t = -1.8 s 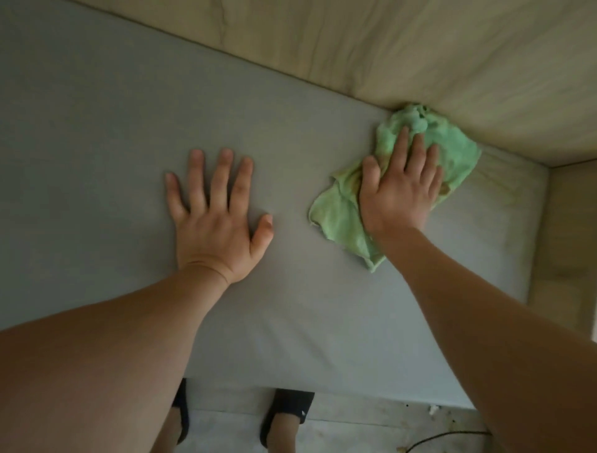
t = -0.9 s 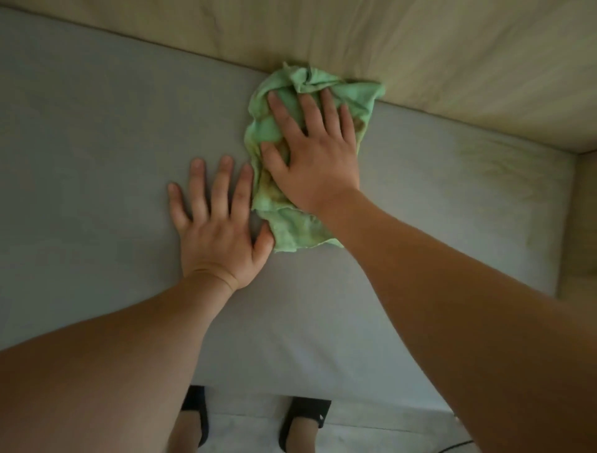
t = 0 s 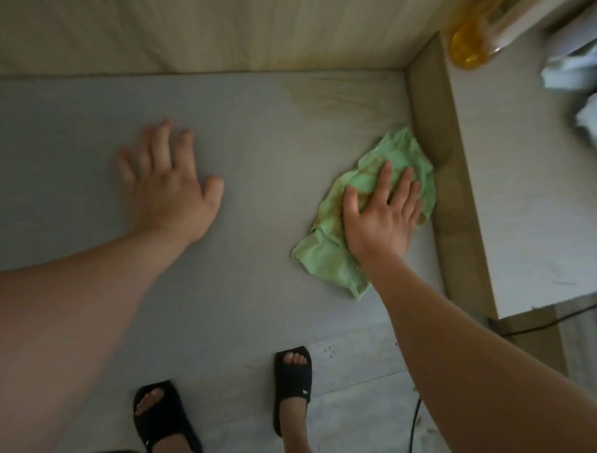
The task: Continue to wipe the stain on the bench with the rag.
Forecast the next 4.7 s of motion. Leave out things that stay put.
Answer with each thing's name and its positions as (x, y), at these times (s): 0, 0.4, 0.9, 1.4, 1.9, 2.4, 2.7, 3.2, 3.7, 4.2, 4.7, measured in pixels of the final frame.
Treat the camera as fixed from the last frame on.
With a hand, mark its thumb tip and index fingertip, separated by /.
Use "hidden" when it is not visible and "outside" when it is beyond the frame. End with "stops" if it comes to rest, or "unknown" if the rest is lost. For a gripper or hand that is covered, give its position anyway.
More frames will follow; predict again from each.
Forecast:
green rag: (366, 213) (371, 164) (360, 109) (288, 134) (335, 109) (290, 111) (205, 112) (81, 210) (95, 172) outside outside
left hand: (209, 180)/(180, 137) (230, 175)/(199, 129) (231, 174)/(201, 129) (230, 171)/(198, 127) (230, 173)/(201, 128) (216, 171)/(199, 138) (52, 182)/(39, 152) outside outside outside outside
right hand: (352, 190)/(392, 163) (358, 133)/(412, 115) (364, 74)/(403, 70) (276, 129)/(272, 92) (324, 80)/(363, 73) (272, 80)/(311, 74) (179, 80)/(233, 73) (59, 226)/(38, 179) (38, 168)/(77, 115) outside outside

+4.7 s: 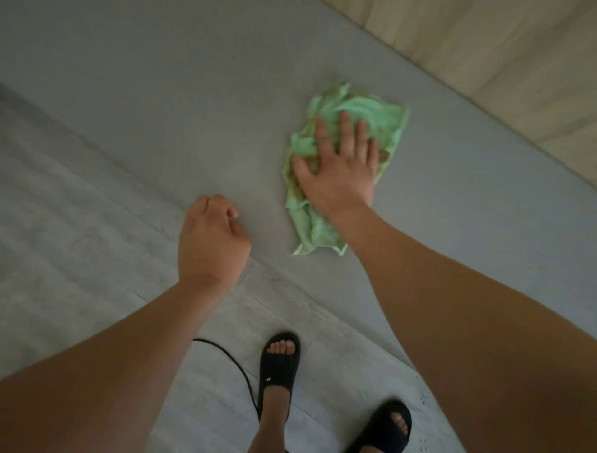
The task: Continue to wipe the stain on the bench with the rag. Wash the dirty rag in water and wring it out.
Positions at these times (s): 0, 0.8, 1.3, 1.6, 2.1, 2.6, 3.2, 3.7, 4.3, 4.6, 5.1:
green rag: (340, 163) (547, 364) outside outside (510, 386) outside hidden hidden outside outside hidden
left hand: (223, 226)/(231, 218) (456, 344)/(462, 318) (487, 376)/(504, 332) (490, 415)/(484, 366) (376, 425)/(358, 388) outside unknown
right hand: (298, 158)/(323, 119) (511, 352)/(542, 314) outside outside (478, 400)/(489, 362) outside unknown

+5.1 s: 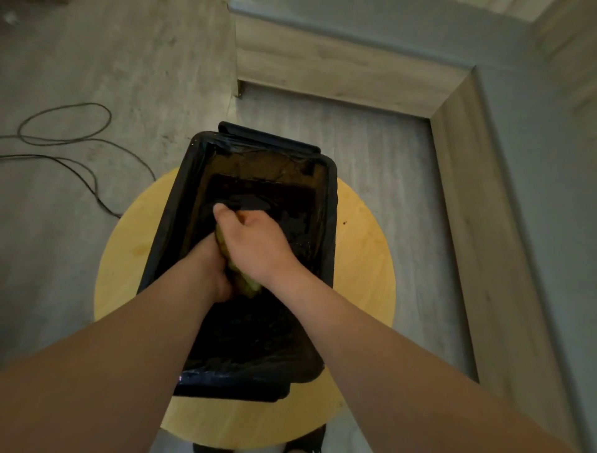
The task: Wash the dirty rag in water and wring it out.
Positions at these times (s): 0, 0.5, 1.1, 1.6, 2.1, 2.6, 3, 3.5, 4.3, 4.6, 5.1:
green rag: (237, 266) (244, 247) (215, 269) (237, 245) (224, 244) (243, 239) (228, 242) (242, 242) (240, 225) (256, 211) (258, 236)
left hand: (233, 215)/(258, 228) (229, 229)/(255, 241) (228, 243)/(235, 256) (222, 231)/(235, 237) (230, 238)/(225, 248) (225, 232)/(242, 235) (229, 231)/(244, 243) (233, 240)/(252, 227) (238, 225)/(256, 232) (249, 223)/(250, 215) (240, 230)/(221, 218)
right hand: (222, 205)/(234, 249) (258, 198)/(275, 204) (213, 236)/(215, 271) (251, 213)/(275, 207) (212, 225)/(217, 270) (262, 207)/(276, 200) (230, 223)/(227, 241) (260, 203)/(261, 227) (228, 219)/(231, 237) (265, 188)/(268, 212) (275, 204)/(268, 174)

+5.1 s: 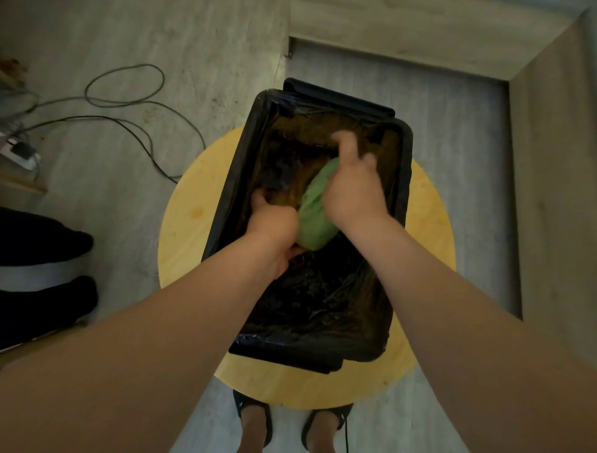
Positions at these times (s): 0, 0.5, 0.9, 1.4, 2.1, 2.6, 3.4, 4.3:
green rag: (316, 207) (282, 213) (302, 208) (298, 216) (292, 229) (314, 209) (323, 200) (316, 201)
left hand: (299, 201)/(278, 187) (294, 198)/(308, 207) (290, 209)/(306, 196) (290, 205)/(301, 214) (274, 187)/(301, 200) (333, 242)/(344, 219) (328, 254)/(350, 219) (302, 206)/(295, 199)
right hand: (338, 175)/(333, 141) (281, 184)/(283, 220) (325, 158)/(326, 181) (282, 181)/(283, 216) (289, 195)/(285, 208) (326, 172)/(316, 173) (331, 224)/(318, 173) (325, 218)/(334, 221)

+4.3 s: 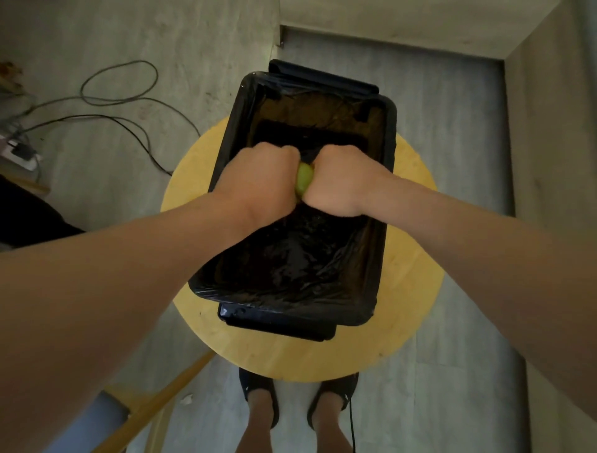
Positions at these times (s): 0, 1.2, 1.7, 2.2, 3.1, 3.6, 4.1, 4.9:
green rag: (304, 178) (308, 161) (301, 161) (305, 178) (311, 171) (298, 176) (421, 81) hidden
left hand: (291, 184)/(284, 177) (302, 196)/(316, 182) (297, 198)/(278, 183) (286, 181)/(279, 182) (295, 176)/(285, 187) (287, 184)/(275, 191) (414, 124)/(392, 77) unknown
right hand: (314, 194)/(322, 197) (336, 203)/(297, 118) (315, 160)/(313, 134) (301, 197)/(306, 168) (331, 178)/(332, 182) (316, 182)/(321, 183) (468, 59)/(438, 62) unknown

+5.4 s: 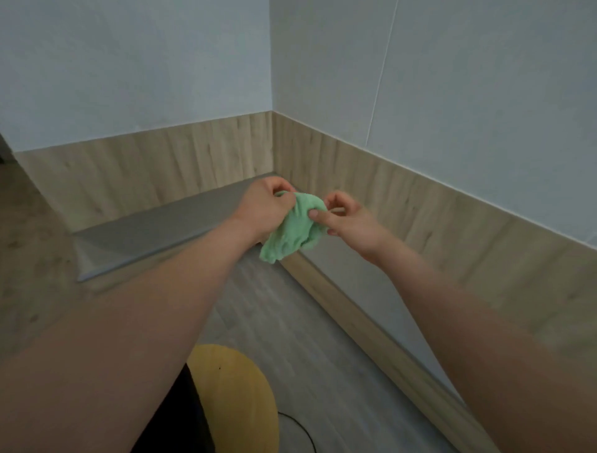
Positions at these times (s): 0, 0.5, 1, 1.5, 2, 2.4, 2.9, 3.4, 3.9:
green rag: (295, 225) (294, 236) (294, 225) (292, 266) (294, 270) (286, 264) (251, 298) (236, 394) (227, 398)
left hand: (287, 195)/(295, 199) (265, 167)/(278, 173) (252, 215)/(254, 216) (259, 253)/(262, 254) (256, 242)/(266, 245) (274, 244)/(284, 238) (228, 288)/(235, 283) (214, 389)/(217, 388) (237, 351)/(232, 354)
right hand: (308, 211)/(321, 211) (323, 247)/(319, 237) (352, 197)/(346, 201) (350, 242)/(351, 253) (337, 245)/(337, 250) (319, 215)/(304, 237) (279, 300)/(271, 295) (248, 399)/(251, 396) (288, 393)/(289, 400)

